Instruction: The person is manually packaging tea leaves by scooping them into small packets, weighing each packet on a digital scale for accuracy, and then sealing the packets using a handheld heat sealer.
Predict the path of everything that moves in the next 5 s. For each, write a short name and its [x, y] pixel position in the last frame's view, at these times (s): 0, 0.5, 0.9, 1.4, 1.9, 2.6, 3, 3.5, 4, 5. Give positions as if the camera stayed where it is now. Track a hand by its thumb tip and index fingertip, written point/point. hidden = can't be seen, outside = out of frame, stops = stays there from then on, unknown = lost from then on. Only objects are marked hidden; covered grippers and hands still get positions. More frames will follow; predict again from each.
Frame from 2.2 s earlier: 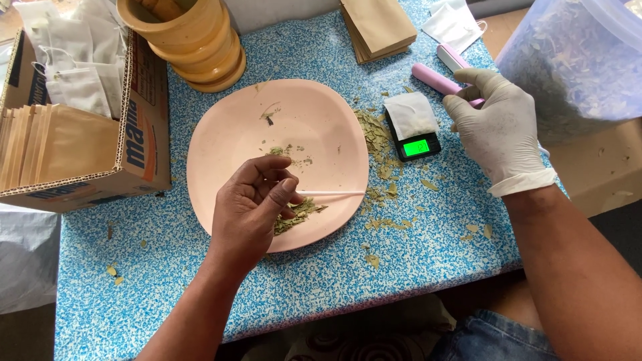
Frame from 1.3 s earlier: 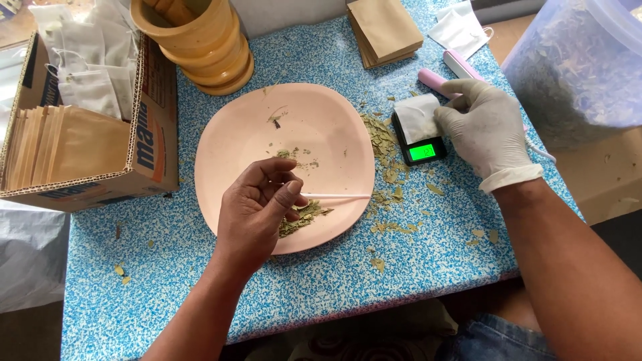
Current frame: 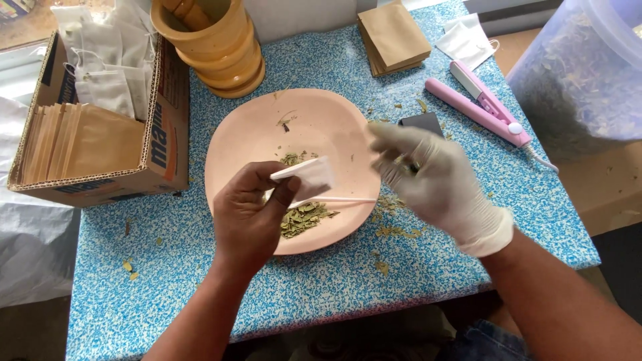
white filled tea bag: [305, 178] [298, 176] [300, 176] [301, 177] [294, 171] [291, 162] [289, 158] [286, 156] [282, 158] [313, 177]
left hand: [296, 183]/[291, 173] [282, 178]/[282, 167] [284, 179]/[285, 167] [286, 177]/[286, 169] [279, 172]/[278, 163] [277, 161]/[276, 156] [275, 160]/[273, 153] [270, 157]/[269, 152] [266, 159]/[265, 153] [301, 176]/[301, 168]
right hand: [372, 164]/[370, 126] [429, 133]/[421, 113] [441, 129]/[422, 112] [431, 134]/[416, 118] [431, 132]/[414, 110] [435, 126]/[410, 101] [436, 129]/[412, 103] [434, 127]/[410, 101] [429, 126]/[417, 95] [324, 187]/[320, 150]

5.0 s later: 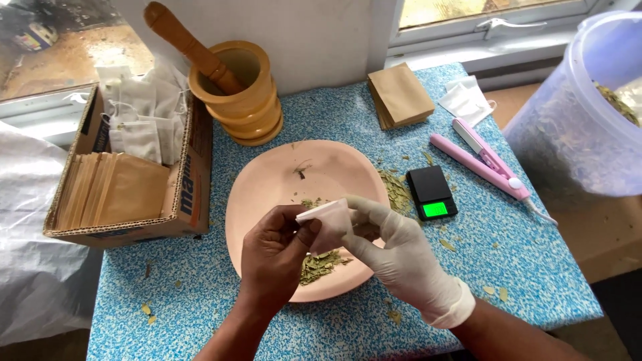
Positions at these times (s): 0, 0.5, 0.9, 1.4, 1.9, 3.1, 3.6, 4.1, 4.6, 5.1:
white filled tea bag: [327, 225] [331, 220] [376, 192] [435, 166] [433, 171] [430, 175] stops
left hand: [317, 225]/[316, 216] [333, 242]/[322, 214] [314, 239]/[310, 214] [296, 250]/[292, 229] [291, 245]/[290, 228] [288, 246]/[288, 229] [290, 248]/[288, 230] stops
right hand: [339, 236]/[335, 200] [348, 240]/[347, 199] [393, 213]/[395, 166] [445, 189]/[446, 145] [444, 190]/[441, 147] [461, 186]/[462, 160] [453, 198]/[461, 167] [454, 197]/[460, 162] [452, 198]/[459, 165] [452, 172]/[455, 150]

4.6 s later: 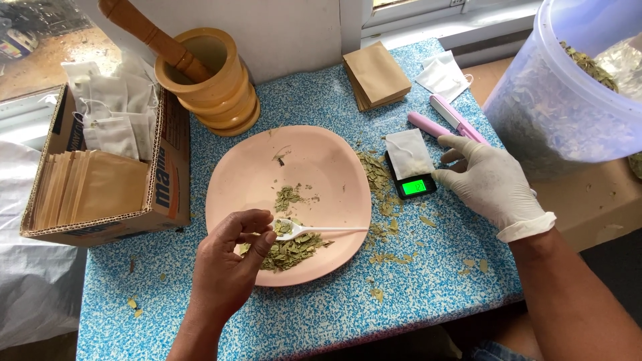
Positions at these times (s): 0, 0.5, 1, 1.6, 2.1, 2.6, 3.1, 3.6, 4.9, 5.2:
white filled tea bag: [409, 153] [409, 153] [407, 152] [348, 185] [297, 233] [266, 222] [267, 224] stops
left hand: [272, 235]/[269, 218] [272, 235]/[270, 219] [271, 236]/[268, 219] [286, 236]/[283, 215] [286, 237]/[285, 226] [252, 228]/[248, 215] [253, 230]/[249, 220] stops
right hand: [432, 175]/[438, 142] [430, 148]/[432, 127] [421, 147]/[420, 123] [369, 191]/[366, 154] [321, 228]/[311, 194] [422, 154]/[403, 138] [422, 156]/[402, 147] [430, 162]/[401, 141] [429, 176]/[407, 119] [432, 177]/[408, 122]

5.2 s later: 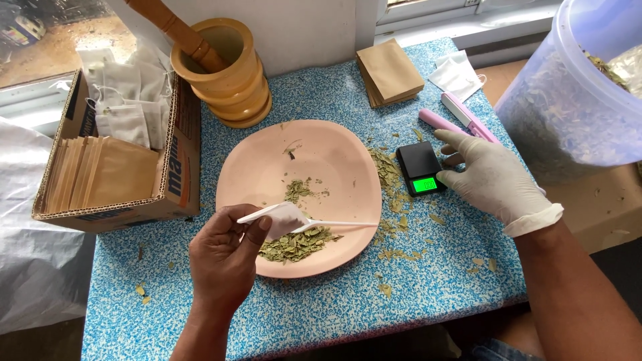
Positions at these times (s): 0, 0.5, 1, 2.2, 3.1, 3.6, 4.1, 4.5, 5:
white filled tea bag: [280, 219] [280, 219] [291, 223] [399, 144] [416, 151] stops
left hand: [267, 223]/[263, 212] [267, 223]/[265, 213] [279, 225]/[277, 217] [294, 232]/[289, 209] stops
right hand: [444, 176]/[421, 120] [443, 178]/[431, 132] [368, 201]/[365, 174] [410, 165]/[413, 137] [434, 159]/[436, 140] [449, 146]/[439, 142] [450, 145]/[447, 137] stops

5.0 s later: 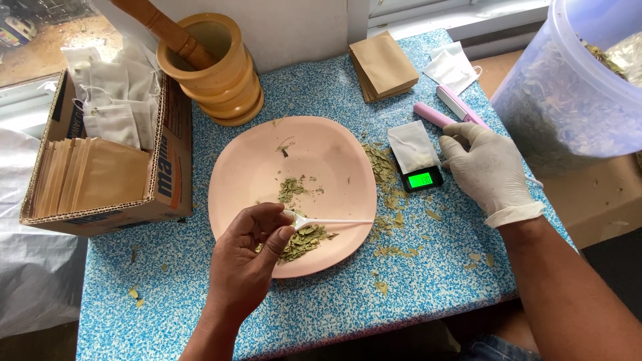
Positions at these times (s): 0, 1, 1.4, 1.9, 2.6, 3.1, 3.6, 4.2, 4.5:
white filled tea bag: [412, 146] [412, 147] [413, 145] [384, 151] [293, 215] [302, 207] [298, 211] [275, 215] [261, 200]
left hand: [289, 231]/[284, 209] [290, 231]/[284, 209] [288, 231]/[284, 210] [294, 232]/[292, 214] [299, 232]/[294, 208] [288, 235]/[304, 223] [307, 233]/[292, 216] [284, 227]/[282, 209] [266, 215]/[265, 195]
right hand: [445, 139]/[441, 132] [426, 146]/[436, 134] [427, 150]/[432, 131] [399, 161]/[395, 143] [329, 220]/[324, 185] [304, 246]/[307, 195] [305, 252]/[304, 202] [331, 220]/[326, 177] [437, 139]/[447, 104]

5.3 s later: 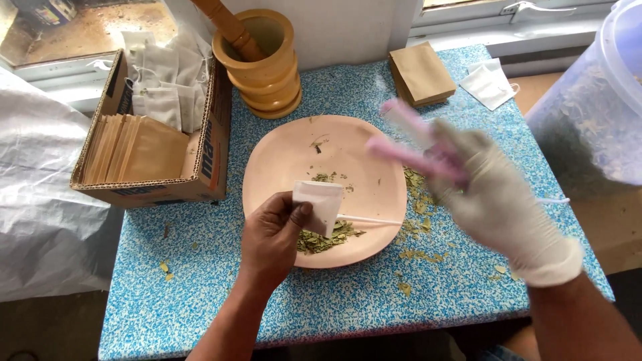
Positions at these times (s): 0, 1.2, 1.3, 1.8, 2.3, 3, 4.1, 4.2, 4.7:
white filled tea bag: [318, 207] [333, 225] [333, 226] [333, 225] [331, 222] [327, 217] [321, 219] [323, 220] [326, 224]
pink handheld heat sealer: [429, 152] [361, 206] [361, 206] [360, 205] [359, 205] [360, 204] [354, 210] [353, 210] [349, 214]
left hand: [308, 208]/[313, 198] [320, 217]/[323, 204] [319, 216]/[324, 203] [319, 217]/[323, 205] [320, 218]/[323, 206] [319, 221]/[318, 205] [323, 223]/[321, 203] stops
right hand: [416, 174]/[414, 112] [360, 226]/[361, 187] [361, 227]/[362, 187] [361, 223]/[362, 190] [360, 221]/[364, 189] [361, 221]/[364, 187] [357, 223]/[360, 191] [357, 223]/[360, 191] [352, 226]/[355, 196]

